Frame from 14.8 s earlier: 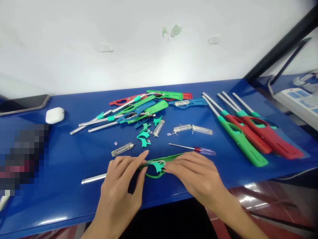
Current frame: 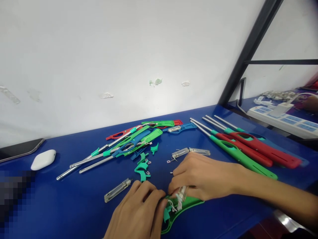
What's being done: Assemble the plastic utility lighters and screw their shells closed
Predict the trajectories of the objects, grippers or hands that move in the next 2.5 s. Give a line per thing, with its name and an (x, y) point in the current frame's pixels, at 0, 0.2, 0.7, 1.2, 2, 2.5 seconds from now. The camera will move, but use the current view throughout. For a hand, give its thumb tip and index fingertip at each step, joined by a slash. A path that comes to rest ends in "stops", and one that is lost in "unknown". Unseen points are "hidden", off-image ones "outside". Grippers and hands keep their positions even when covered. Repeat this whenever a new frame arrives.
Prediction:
clear plastic fuel tank: (182, 194) (183, 193) (179, 174) (179, 182) (179, 183) (179, 186)
right hand: (176, 193)/(173, 197) (176, 191)/(173, 196) (175, 189)/(173, 179) (174, 196)/(175, 189) (173, 197)/(174, 189) (174, 201)/(173, 192)

